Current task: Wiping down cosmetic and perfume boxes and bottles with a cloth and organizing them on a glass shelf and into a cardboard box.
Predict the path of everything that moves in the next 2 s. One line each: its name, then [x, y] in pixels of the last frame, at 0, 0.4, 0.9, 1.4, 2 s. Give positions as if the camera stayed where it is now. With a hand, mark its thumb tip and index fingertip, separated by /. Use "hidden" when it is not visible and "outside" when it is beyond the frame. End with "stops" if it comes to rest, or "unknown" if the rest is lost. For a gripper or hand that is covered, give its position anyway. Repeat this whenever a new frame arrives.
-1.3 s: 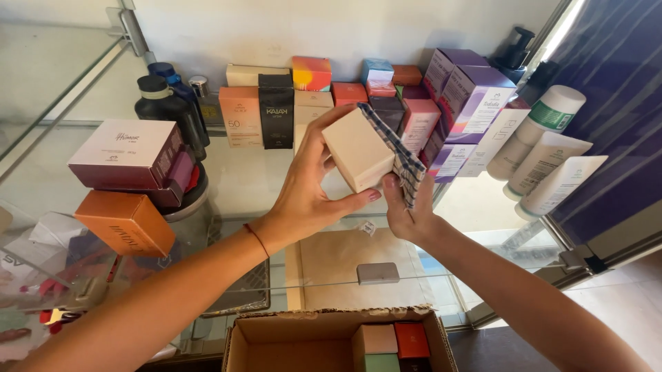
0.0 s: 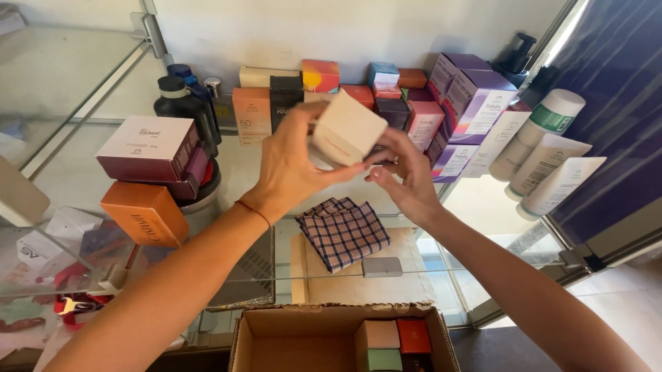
cream Humor perfume box: [348, 129] [388, 135] [359, 143] stops
left hand: [365, 165]/[326, 107] [369, 170]/[353, 105] [342, 157]/[339, 111] [340, 154]/[339, 112] [338, 156]/[336, 116]
right hand: [369, 169]/[372, 127] [390, 146]/[415, 112] [368, 154]/[377, 117] [361, 155]/[352, 126] [365, 157]/[356, 137]

